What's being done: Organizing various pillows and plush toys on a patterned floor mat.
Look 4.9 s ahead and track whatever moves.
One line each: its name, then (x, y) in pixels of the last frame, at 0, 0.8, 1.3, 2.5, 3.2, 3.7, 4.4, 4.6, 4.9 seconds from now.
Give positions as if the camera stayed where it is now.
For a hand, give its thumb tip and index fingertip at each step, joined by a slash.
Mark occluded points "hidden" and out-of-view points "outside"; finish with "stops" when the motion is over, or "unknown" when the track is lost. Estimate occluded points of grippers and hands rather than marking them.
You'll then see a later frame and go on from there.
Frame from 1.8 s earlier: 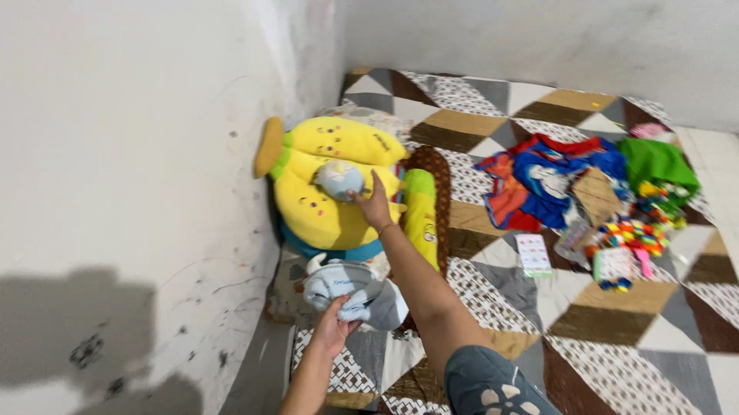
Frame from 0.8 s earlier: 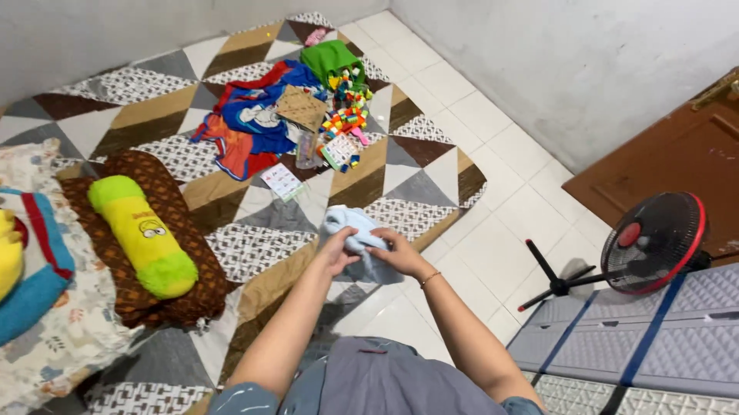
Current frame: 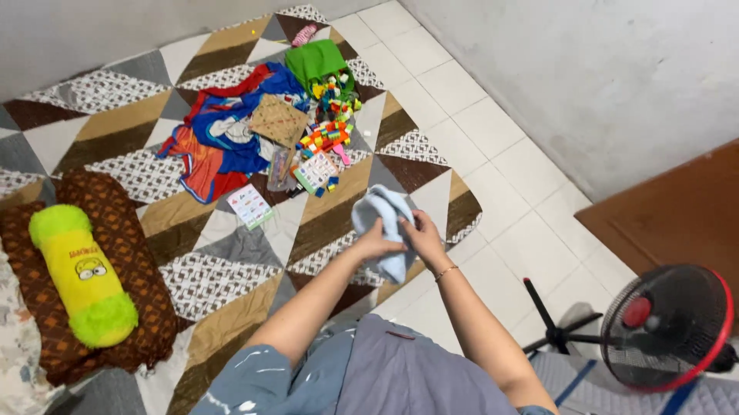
light blue plush bunny backpack: (385, 231) (419, 149) (396, 116) (324, 113) (276, 131) (285, 104) (331, 103) (332, 106) (323, 109)
left hand: (405, 247)/(391, 219) (425, 158)/(406, 134) (386, 136)/(376, 120) (338, 135)/(320, 124) (272, 136)/(269, 135) (289, 121)/(286, 121) (329, 129)/(327, 132) (322, 132)/(321, 137) (322, 136)/(300, 134)
right hand: (399, 221)/(401, 217) (412, 131)/(407, 132) (391, 121)/(388, 122) (328, 135)/(323, 135) (300, 145)/(298, 149) (302, 123)/(300, 122) (333, 131)/(328, 126) (336, 92)/(334, 95) (322, 104)/(314, 103)

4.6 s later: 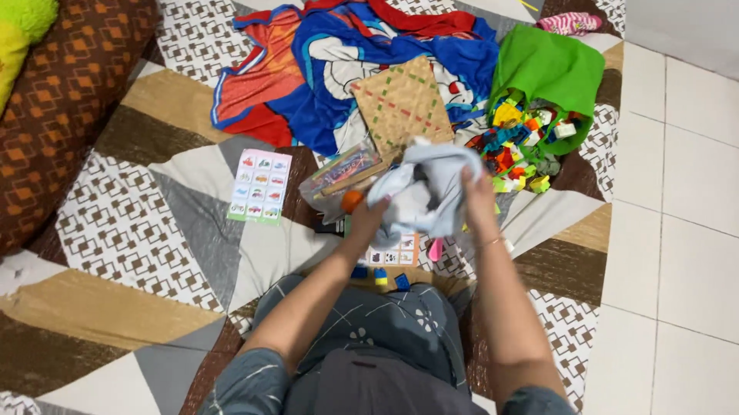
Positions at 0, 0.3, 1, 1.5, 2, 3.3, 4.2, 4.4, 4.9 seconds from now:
light blue plush bunny backpack: (423, 191) (368, 216) (249, 262) (201, 237) (253, 210) (259, 223) stops
pink transport picture book: (260, 187) (260, 187) (260, 187) (277, 179) (375, 182) (283, 203) hidden hidden hidden
green and orange animal picture book: (390, 248) (390, 248) (390, 248) (390, 248) (390, 248) (410, 225) (353, 232) (356, 247) (361, 258)
left hand: (387, 199)/(385, 198) (338, 240)/(300, 207) (209, 259)/(217, 269) (158, 244)/(171, 257) (297, 235)/(287, 206) (266, 219)/(271, 209) (347, 228)/(350, 222) (354, 240)/(361, 235) (351, 239)/(356, 235)
right hand: (463, 168)/(458, 165) (402, 182)/(396, 164) (285, 203)/(289, 195) (283, 202)/(276, 193) (399, 171)/(402, 162) (436, 217)/(436, 215) (352, 199)/(363, 177) (376, 216)/(374, 195) (386, 244)/(378, 232)

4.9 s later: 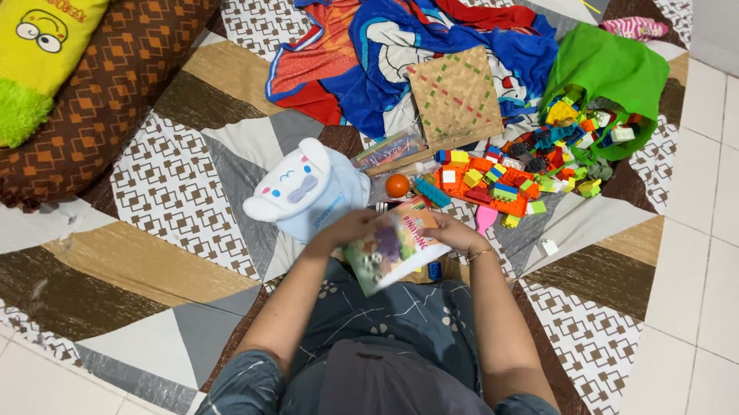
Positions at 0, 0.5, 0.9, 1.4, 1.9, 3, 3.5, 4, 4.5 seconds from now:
light blue plush bunny backpack: (309, 193) (305, 190) (300, 185) (301, 203) (290, 196) (281, 189) (306, 190) stops
green and orange animal picture book: (393, 246) (409, 211) (366, 215) (337, 194) hidden (283, 186) hidden hidden hidden
woven bamboo hand fan: (455, 99) (455, 99) (455, 99) (455, 99) (455, 99) (455, 99) (455, 99) (448, 113) (415, 30)
left hand: (383, 226)/(387, 224) (340, 221)/(336, 206) (297, 167)/(296, 168) (307, 189)/(305, 182) (309, 200)/(306, 188) (250, 169)/(257, 170) (383, 180)/(389, 169) (387, 179)/(389, 173) (374, 163)/(375, 162)
right hand: (418, 234)/(410, 223) (437, 217)/(435, 202) (395, 216)/(388, 201) (348, 207)/(340, 208) (318, 200)/(316, 187) (324, 190)/(315, 188) (408, 162)/(405, 163) (406, 170)/(404, 165) (380, 163)/(385, 152)

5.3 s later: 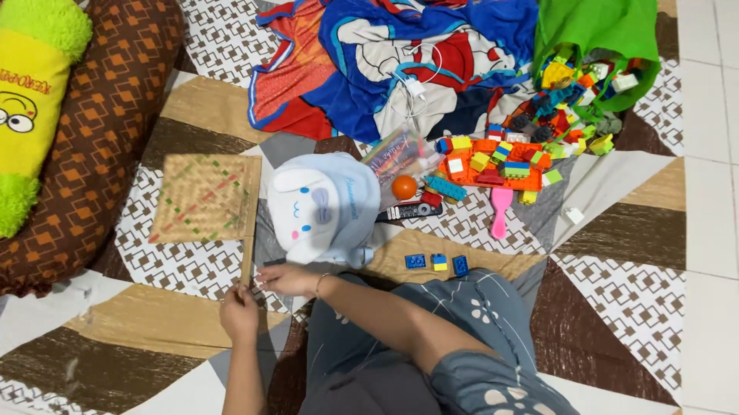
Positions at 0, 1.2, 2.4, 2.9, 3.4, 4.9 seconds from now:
woven bamboo hand fan: (208, 199) (230, 196) stops
translucent plastic pencil pouch: (397, 159) (412, 166) (377, 185) (376, 205) (386, 218) (422, 175)
thin red pencil: hidden hidden (413, 192) (410, 204) (417, 207) (430, 204)
small orange ball: (404, 187) (452, 183) (486, 185) stops
left hand: (243, 283)/(240, 285) (410, 209)/(407, 191) (364, 176)/(362, 172) (354, 211)/(355, 205) (368, 227)/(366, 222) (415, 198)/(410, 197)
right hand: (260, 288)/(253, 271) (441, 200)/(445, 177) (438, 183)/(431, 175) (438, 193)/(432, 187) (430, 209)/(433, 208) (442, 217)/(430, 213)

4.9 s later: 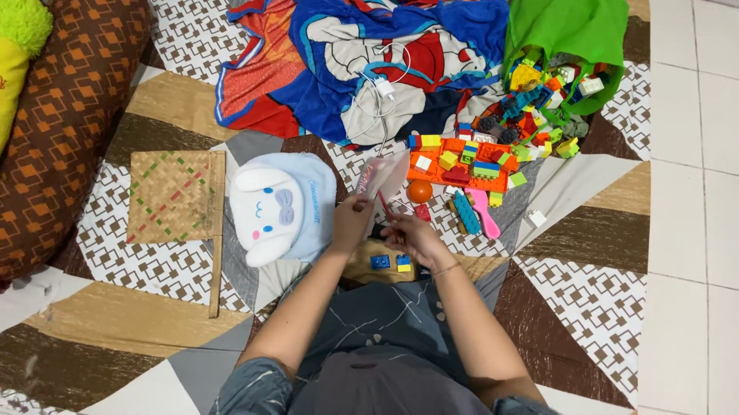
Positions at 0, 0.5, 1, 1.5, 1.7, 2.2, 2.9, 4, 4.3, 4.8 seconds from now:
light blue plush bunny backpack: (283, 207) (283, 207) (283, 207) (283, 207) (283, 207) (283, 207) (283, 207) (286, 220) (283, 218) (273, 225)
translucent plastic pencil pouch: (381, 179) (383, 184) (385, 183) (391, 190) (387, 192) (383, 195) (395, 208) (430, 230) (421, 229) (337, 232)
left hand: (372, 201)/(368, 200) (370, 201)/(367, 198) (377, 222)/(371, 202) (368, 229)/(376, 217) (366, 218)/(367, 213) (365, 209)/(365, 206) (367, 213)/(368, 207) (342, 218)/(315, 200) (292, 206)/(290, 198) (283, 212)/(286, 204)
right hand: (397, 221)/(386, 216) (372, 193)/(371, 190) (387, 224)/(384, 219) (386, 223)/(384, 216) (375, 224)/(369, 211) (386, 203)/(377, 196) (435, 176)/(436, 167) (453, 202)/(420, 200) (375, 217)/(349, 211) (332, 216)/(311, 206)

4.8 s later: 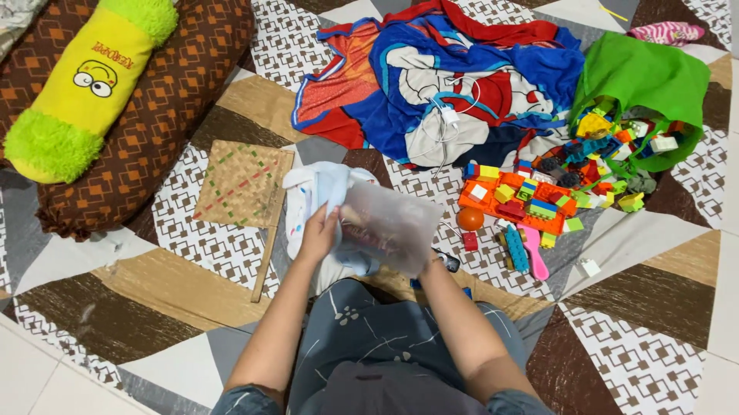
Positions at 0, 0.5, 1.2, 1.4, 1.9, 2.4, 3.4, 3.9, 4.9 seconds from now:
light blue plush bunny backpack: (323, 219) (329, 207) (344, 215) (342, 211) (340, 206) (334, 211) (340, 212) (347, 215) (368, 209)
translucent plastic pencil pouch: (389, 227) (376, 229) (354, 224) (360, 216) (363, 209) (349, 212) hidden hidden hidden
left hand: (336, 208)/(338, 202) (346, 215)/(343, 196) (323, 218)/(332, 223) (314, 201)/(326, 199) (326, 193)/(334, 199) (299, 203)/(312, 202) (341, 215)/(343, 203) (348, 185)/(348, 182) (360, 179)/(360, 171)
right hand: (384, 215)/(365, 204) (375, 206)/(353, 204) (356, 211)/(345, 213) (401, 205)/(388, 203) (377, 226)/(374, 221) (383, 185)/(377, 184) (364, 173)/(366, 171) (377, 178)/(367, 175) (408, 173)/(398, 167)

